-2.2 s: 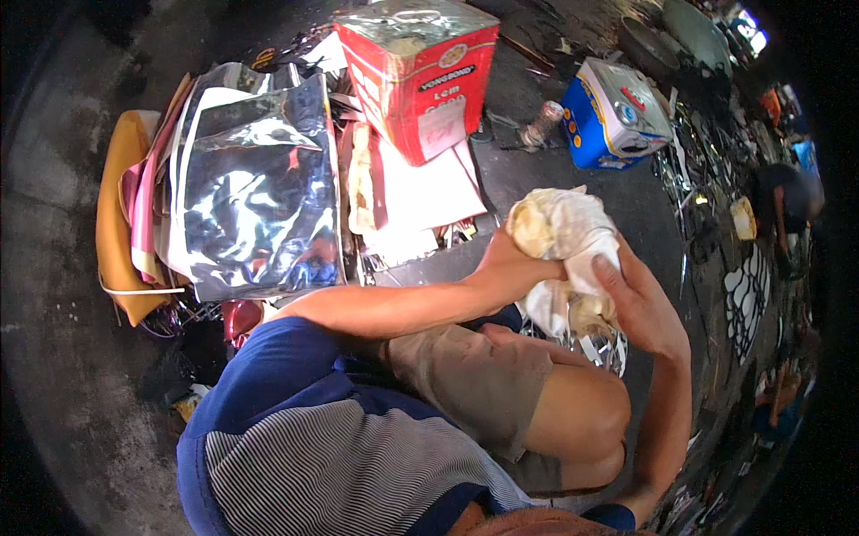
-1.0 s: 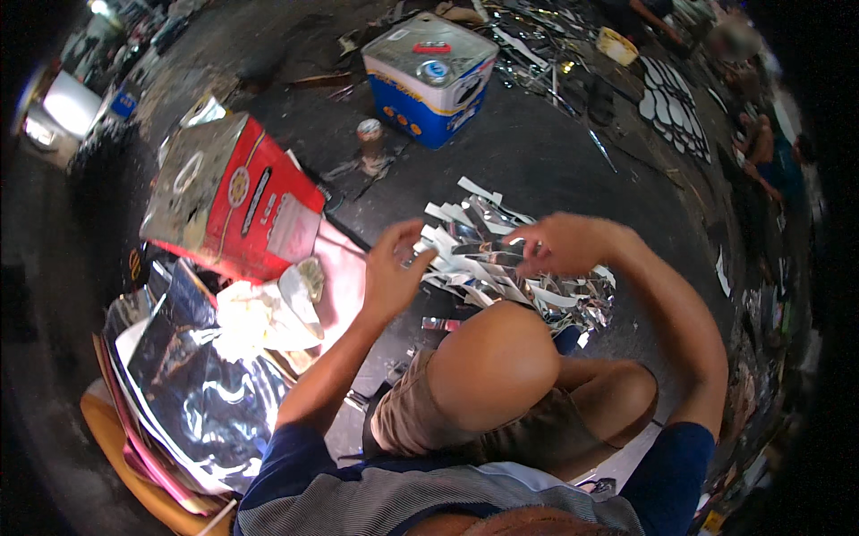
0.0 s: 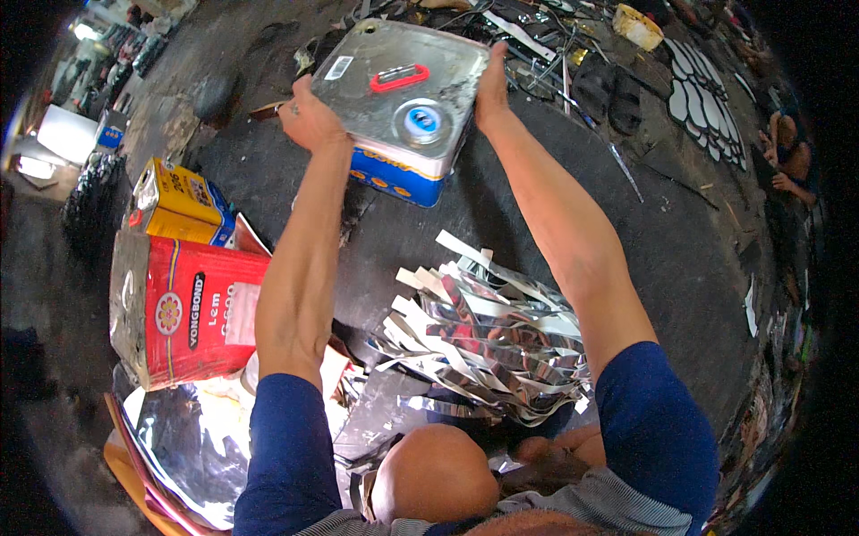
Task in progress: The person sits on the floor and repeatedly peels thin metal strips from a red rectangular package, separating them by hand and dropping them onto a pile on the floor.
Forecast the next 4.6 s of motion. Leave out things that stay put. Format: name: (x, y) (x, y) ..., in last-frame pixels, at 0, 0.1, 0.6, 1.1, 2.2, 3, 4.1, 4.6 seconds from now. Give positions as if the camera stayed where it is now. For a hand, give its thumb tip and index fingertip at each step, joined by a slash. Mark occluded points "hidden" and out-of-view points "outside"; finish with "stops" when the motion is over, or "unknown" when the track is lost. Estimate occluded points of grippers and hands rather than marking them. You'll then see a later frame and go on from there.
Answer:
blue and silver glue tin: (400, 107) (404, 111) (578, 164) (634, 264) (622, 253) (622, 253) (623, 308) (597, 432)
pile of silver and white strips: (486, 335) (486, 335) (486, 335) (486, 335) (532, 377) (496, 393) (414, 418) (414, 418)
left hand: (305, 77)/(308, 90) (304, 86)/(306, 100) (506, 81)/(498, 94) (599, 247)/(592, 242) (569, 302)/(544, 259) (481, 352)/(466, 344) (530, 282)/(535, 281) (502, 396)/(502, 385)
right hand: (503, 44)/(466, 49) (518, 54)/(459, 49) (691, 113)/(636, 78) (729, 247)/(703, 216) (584, 361)/(577, 353) (571, 401)/(569, 392) (620, 352)/(613, 343) (557, 433)/(551, 431)

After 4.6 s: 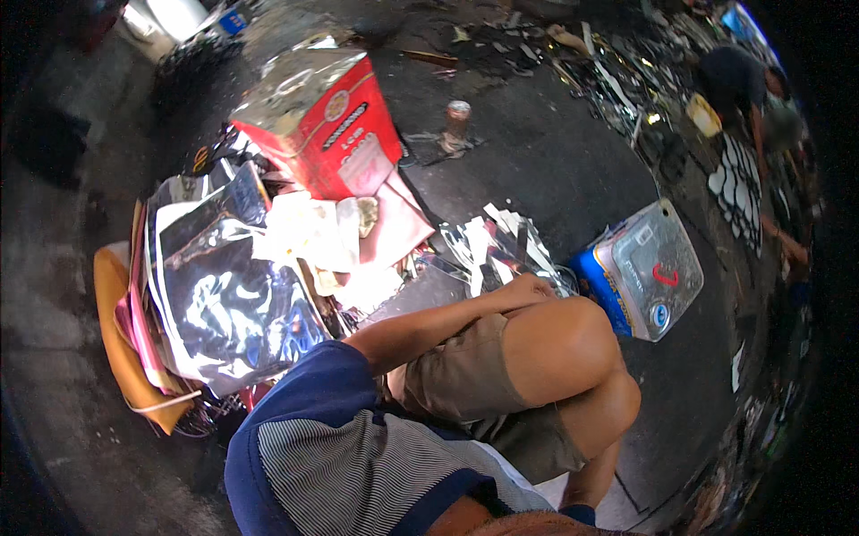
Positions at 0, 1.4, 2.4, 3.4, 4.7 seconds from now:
red Yongbond glue tin: (322, 123) (300, 110) (671, 216) (669, 215) (655, 243)
left hand: (551, 296)/(549, 294) (212, 130)/(217, 125) (531, 172)/(564, 175) (560, 164)/(574, 175) (578, 225)/(584, 225)
right hand: (590, 337)/(583, 338) (347, 46)/(356, 37) (635, 72)/(653, 47) (676, 333)/(666, 313) (667, 333)/(662, 314)

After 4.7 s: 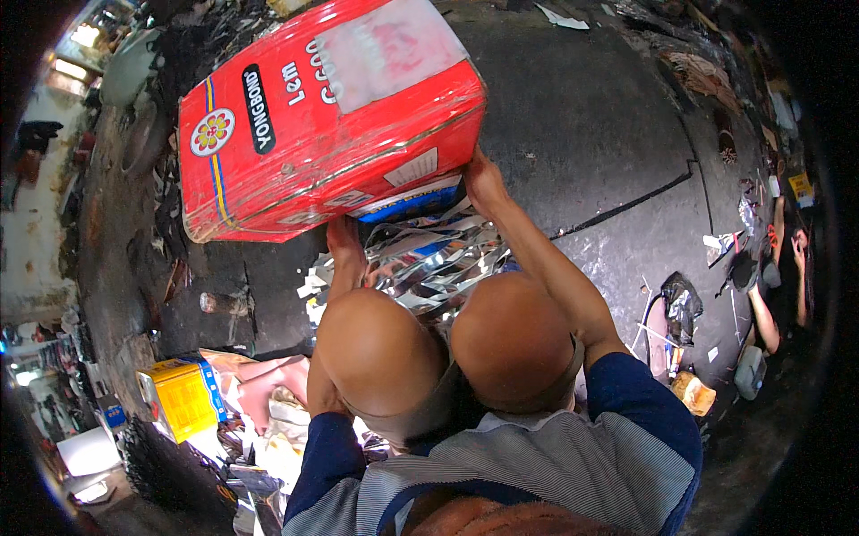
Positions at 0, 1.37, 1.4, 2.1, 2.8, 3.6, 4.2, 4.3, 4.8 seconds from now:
silver strip with white backing: hidden hidden hidden hidden hidden (421, 241) (278, 123) (275, 124) (266, 122)
left hand: (330, 211)/(336, 199) (378, 395)/(384, 392) (379, 395)/(384, 392) (388, 386)/(393, 384) (314, 382)/(310, 381) (394, 285)/(369, 241) (168, 185)/(166, 185) (168, 180)/(165, 178) (382, 59)/(374, 34)
right hand: (468, 137)/(450, 131) (580, 356)/(582, 364) (579, 351)/(581, 359) (571, 304)/(572, 304) (416, 231)/(423, 221) (482, 234)/(469, 193) (402, 57)/(401, 59) (399, 52)/(402, 57) (418, 56)/(404, 35)

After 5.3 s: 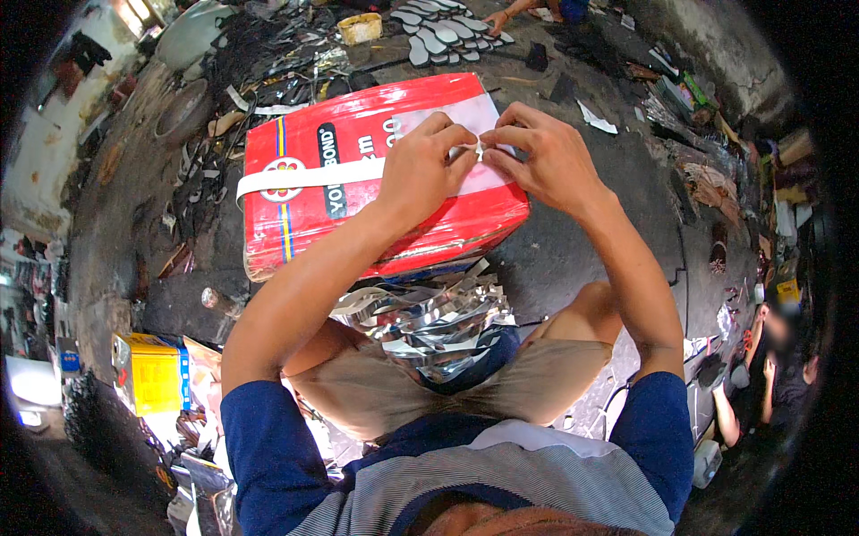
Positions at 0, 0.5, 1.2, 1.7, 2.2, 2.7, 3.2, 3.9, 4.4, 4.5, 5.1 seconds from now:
silver strip with white backing: (352, 170) (353, 167) (354, 168) (367, 164) (372, 163) (374, 162) (380, 154) (394, 148) (509, 127) (514, 129) (512, 136)
left hand: (471, 156)/(469, 143) (476, 161)/(472, 147) (473, 149)/(467, 146) (489, 133)/(483, 133) (496, 131)/(492, 130) (493, 135)/(490, 132) (490, 132)/(490, 128) (488, 133)/(488, 129) (488, 133)/(489, 133) (493, 132)/(495, 131) (486, 145)/(498, 136)
right hand: (495, 155)/(495, 142) (499, 158)/(494, 145) (490, 143)/(499, 132) (499, 116)/(504, 137) (511, 93)/(500, 131) (491, 101)/(484, 113) (492, 137)/(487, 151) (493, 185)/(492, 194) (499, 227)/(501, 232) (502, 232)/(505, 236) (525, 230)/(524, 235)

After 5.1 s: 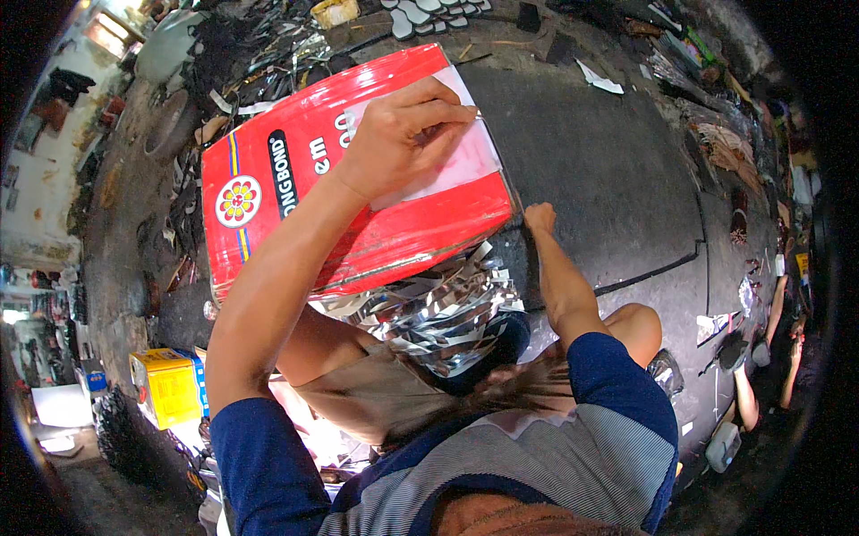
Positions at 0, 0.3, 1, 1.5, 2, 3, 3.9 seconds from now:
silver strip with white backing: (482, 118) (531, 149) (606, 175) stops
silver strip with white backing: hidden hidden hidden hidden (462, 330) (426, 321) (699, 323)
left hand: (456, 129)/(471, 116) (466, 140)/(485, 105) (468, 153)/(478, 100) (503, 240)/(523, 191) (478, 348)/(472, 286) (490, 332)/(449, 241) (480, 400)/(483, 325)
right hand: (530, 206)/(531, 211) (588, 193)/(589, 202) (489, 263)/(484, 248) (480, 280)/(483, 268) (484, 338)/(471, 317) (466, 290)/(485, 278) unknown

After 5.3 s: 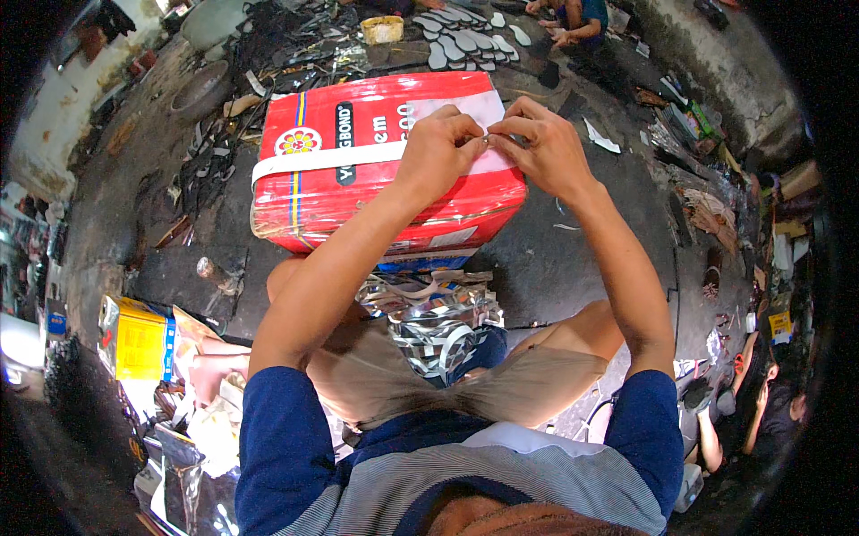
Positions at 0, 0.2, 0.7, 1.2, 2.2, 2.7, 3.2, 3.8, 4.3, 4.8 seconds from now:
silver strip with white backing: (360, 154) (361, 154) (354, 152) (357, 154) (368, 155) (365, 159) (355, 163) (368, 161) (498, 148) (497, 152)
left hand: (483, 143)/(476, 134) (481, 147)/(476, 138) (481, 142)/(475, 135) (480, 138)/(475, 135) (506, 134)/(500, 132) stops
right hand: (498, 141)/(498, 130) (502, 147)/(500, 136) (501, 139)/(501, 131) (499, 135)/(505, 133) (525, 119)/(519, 142) (503, 111)/(500, 118) (497, 144)/(493, 151) (493, 194)/(494, 200) (494, 228)/(499, 232) (498, 239)/(505, 242)

